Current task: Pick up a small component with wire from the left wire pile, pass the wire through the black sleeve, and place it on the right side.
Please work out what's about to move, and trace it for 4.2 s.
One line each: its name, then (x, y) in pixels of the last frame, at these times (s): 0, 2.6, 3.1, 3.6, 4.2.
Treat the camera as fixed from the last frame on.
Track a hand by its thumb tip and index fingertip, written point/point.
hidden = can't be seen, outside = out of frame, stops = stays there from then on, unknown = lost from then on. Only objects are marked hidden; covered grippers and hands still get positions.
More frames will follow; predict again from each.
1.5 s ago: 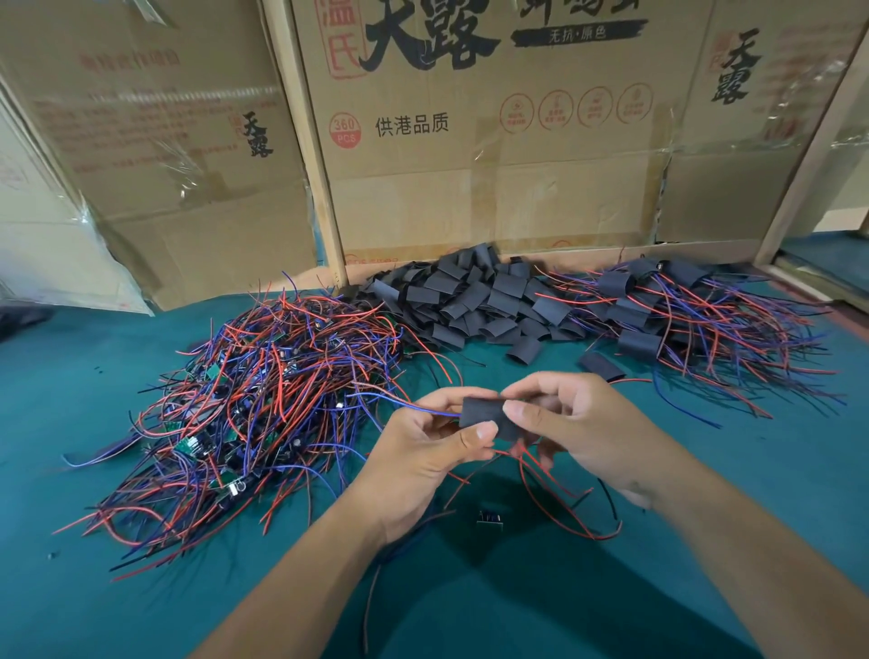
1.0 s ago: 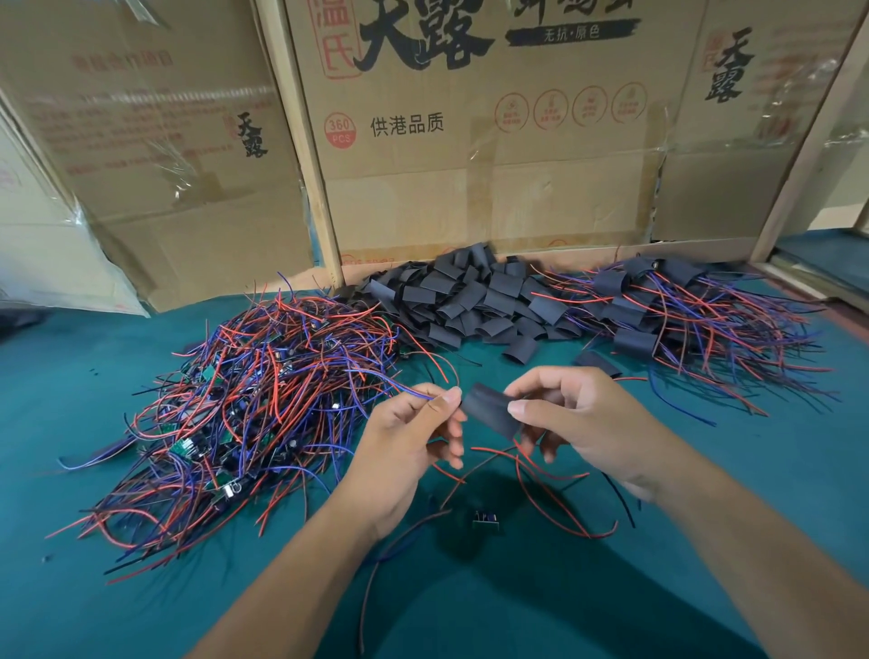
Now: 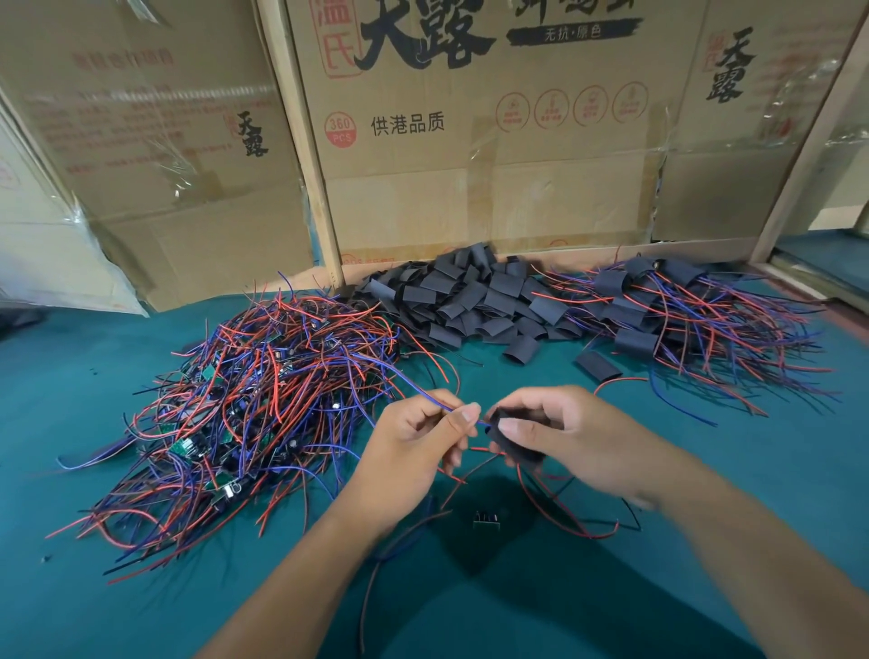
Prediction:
black sleeve: (516, 439) (649, 270) stops
small circuit board with wires: hidden (280, 320) (481, 321) (484, 389) (388, 383)
left hand: (475, 409)/(470, 439) (442, 422)/(424, 447) (466, 420)/(451, 433) (484, 410)/(480, 432) (390, 365)/(409, 377)
right hand: (498, 425)/(490, 433) (274, 321)/(291, 326) (474, 285)/(478, 319) (479, 396)/(476, 366) (522, 350)/(504, 327)

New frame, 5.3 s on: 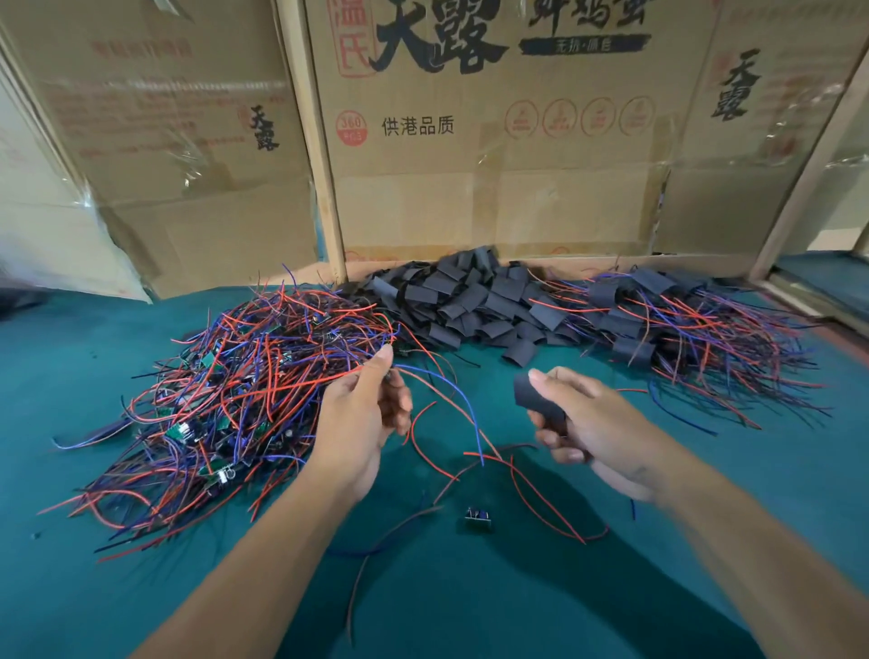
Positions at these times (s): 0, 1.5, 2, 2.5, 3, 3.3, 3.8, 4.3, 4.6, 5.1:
small circuit board with wires: (388, 367) (372, 366) (360, 364) (359, 363) (362, 364) (374, 367) (448, 398) (467, 412) (462, 410) (476, 412)
black sleeve: (536, 395) (535, 563) (503, 430) (488, 438) (493, 427) (494, 430) (497, 420) stops
left hand: (389, 348)/(398, 385) (374, 344)/(385, 375) (360, 339)/(374, 371) (358, 337)/(375, 369) (358, 338)/(375, 372) (373, 342)/(387, 377) (453, 378)/(460, 409) (464, 395)/(454, 410) (455, 383)/(446, 411) (471, 385)/(465, 420)
right hand: (528, 380)/(541, 406) (535, 610)/(552, 550) (485, 461)/(509, 427) (467, 461)/(502, 435) (465, 446)/(509, 422) (465, 447)/(509, 425) (477, 443)/(503, 412) (490, 439)/(503, 404) stops

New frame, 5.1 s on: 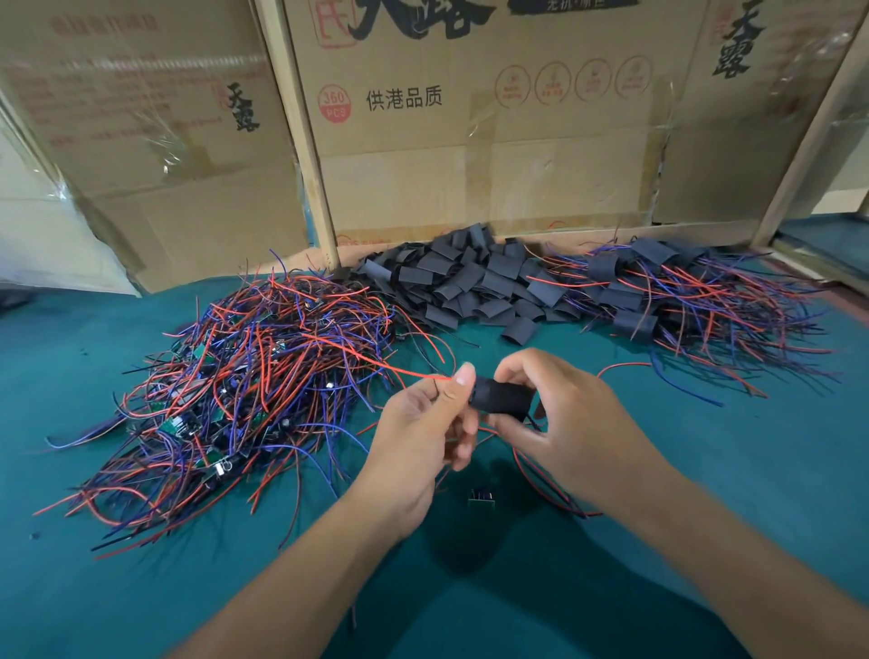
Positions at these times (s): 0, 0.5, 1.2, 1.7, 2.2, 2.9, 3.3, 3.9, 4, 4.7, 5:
small circuit board with wires: (475, 393) (479, 396) (488, 397) (553, 314) hidden hidden hidden hidden hidden hidden hidden
black sleeve: (501, 398) (499, 398) (505, 398) (567, 320) hidden hidden hidden hidden hidden hidden hidden
small circuit board with wires: hidden hidden hidden hidden hidden hidden (213, 341) (190, 259) (170, 191) (389, 339) (395, 344)
left hand: (468, 365)/(464, 401) (468, 395)/(461, 401) (474, 398)/(475, 405) (496, 432)/(491, 440) (501, 424)/(501, 397) (181, 305)/(189, 309) (218, 343)/(184, 361) (196, 257)/(167, 234) (194, 193)/(158, 162) (385, 346)/(397, 331) (384, 342)/(396, 326)
right hand: (490, 421)/(500, 387) (487, 420)/(499, 386) (486, 418)/(500, 383) (548, 322)/(550, 325) (533, 279)/(528, 283) (453, 391)/(450, 378) (451, 395)/(448, 386) (452, 394)/(447, 394) (453, 394)/(449, 394) stops

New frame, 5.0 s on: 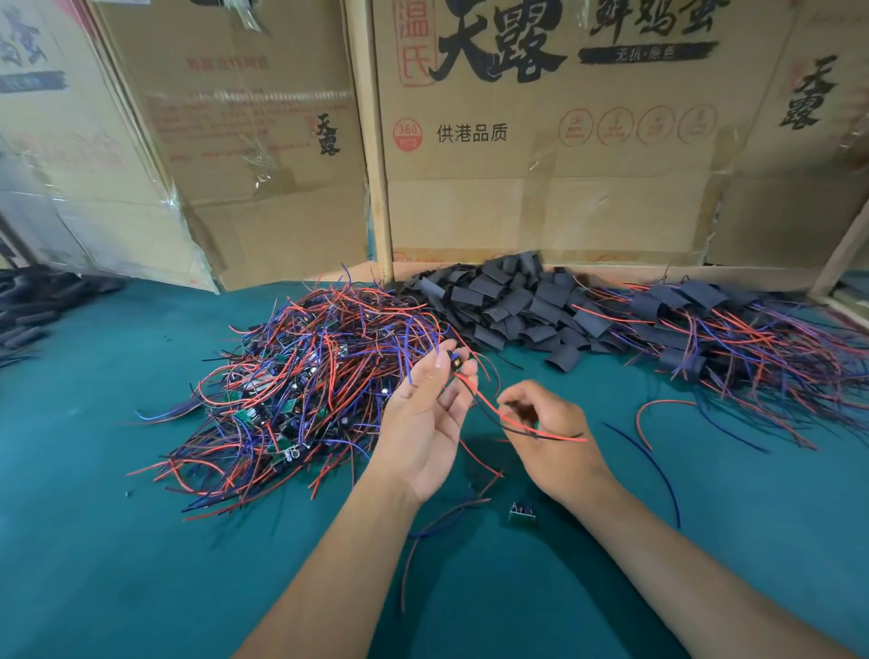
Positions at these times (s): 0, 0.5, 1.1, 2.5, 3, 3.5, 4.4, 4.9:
small circuit board with wires: (455, 360) (432, 362) (432, 381) (454, 380) (430, 376) (464, 382) hidden hidden
black sleeve: (563, 357) (560, 359) hidden (515, 433) (543, 404) (528, 451) (558, 470) (572, 471)
left hand: (445, 357)/(456, 343) (425, 358)/(434, 350) (433, 367)/(447, 371) (452, 362)/(497, 351) (426, 363)/(448, 350) (459, 374)/(484, 361) (517, 423)/(552, 430) (541, 438)/(546, 459)
right hand: (505, 414)/(502, 414) (565, 344)/(584, 370) (551, 358)/(564, 352) (512, 413)/(496, 416) (543, 388)/(513, 400) (517, 437)/(482, 447) (547, 462)/(523, 464) (565, 459)/(532, 465)

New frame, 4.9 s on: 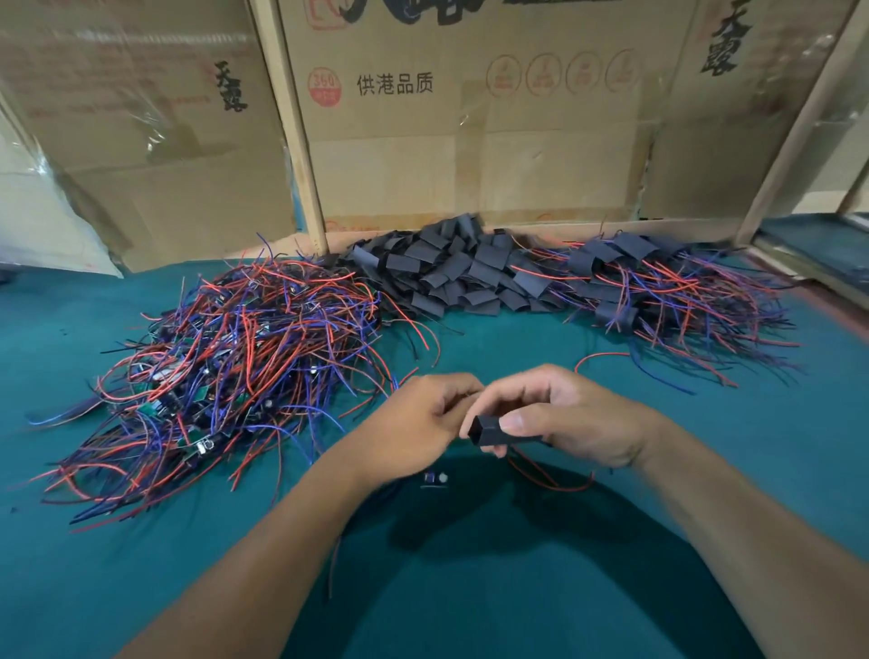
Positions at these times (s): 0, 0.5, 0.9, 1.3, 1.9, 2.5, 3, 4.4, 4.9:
small circuit board with wires: hidden hidden hidden hidden hidden (384, 422) (420, 391) (446, 384) (458, 382)
black sleeve: (502, 431) (515, 388) (531, 353) (504, 359) (488, 384) (484, 397) (491, 388) (485, 385) (482, 384)
left hand: (475, 401)/(481, 422) (469, 403)/(466, 422) (455, 363)/(461, 393) (451, 359)/(456, 390) (439, 375)/(454, 392) (397, 433)/(399, 415) (440, 394)/(428, 387) (445, 388)/(446, 377) (451, 386)/(453, 383)
right hand: (493, 419)/(463, 429) (509, 388)/(484, 383) (523, 365)/(507, 341) (495, 372)/(490, 339) (481, 398)/(469, 366) (474, 408)/(462, 378) (481, 399)/(479, 371) (475, 397)/(465, 371) (474, 384)/(460, 371)

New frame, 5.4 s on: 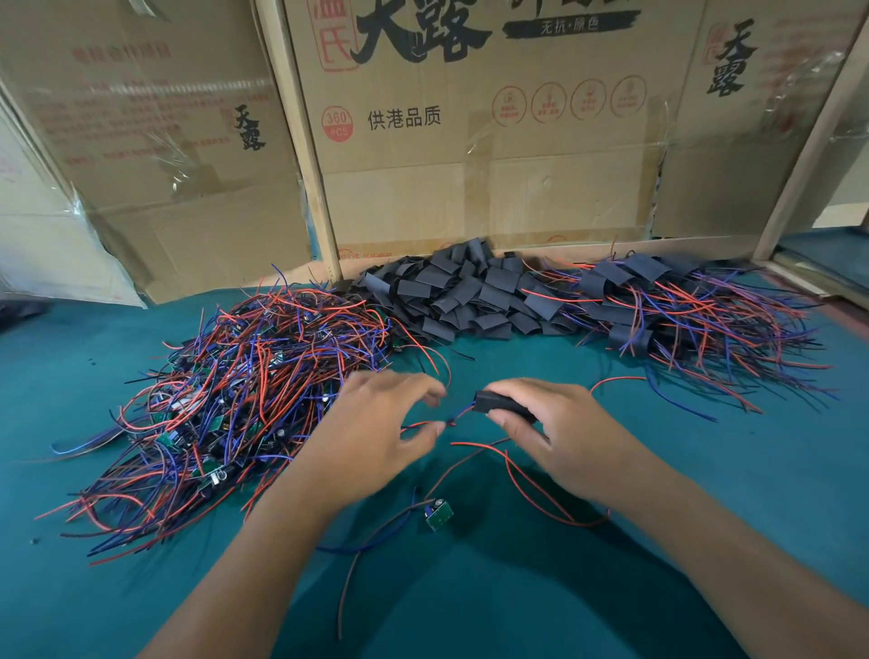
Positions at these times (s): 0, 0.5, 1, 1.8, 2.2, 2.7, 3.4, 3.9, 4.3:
small circuit board with wires: (486, 402) (488, 390) (488, 396) (483, 402) (526, 344) (616, 257) hidden hidden hidden
black sleeve: (504, 405) (509, 392) (507, 398) (501, 404) (543, 348) (623, 258) hidden hidden hidden
left hand: (444, 422)/(447, 394) (459, 410)/(457, 404) (460, 405)/(456, 417) (456, 412)/(457, 418) (456, 390)/(453, 353) (462, 423)/(466, 405) (465, 430)/(425, 449) (447, 440)/(431, 456) (453, 419)/(437, 431)
right hand: (494, 409)/(483, 394) (500, 398)/(490, 379) (500, 403)/(487, 385) (493, 411)/(478, 389) (527, 356)/(517, 339) (611, 264)/(637, 266) (331, 297)/(335, 311) (310, 314)/(321, 313) (302, 311)/(322, 305)

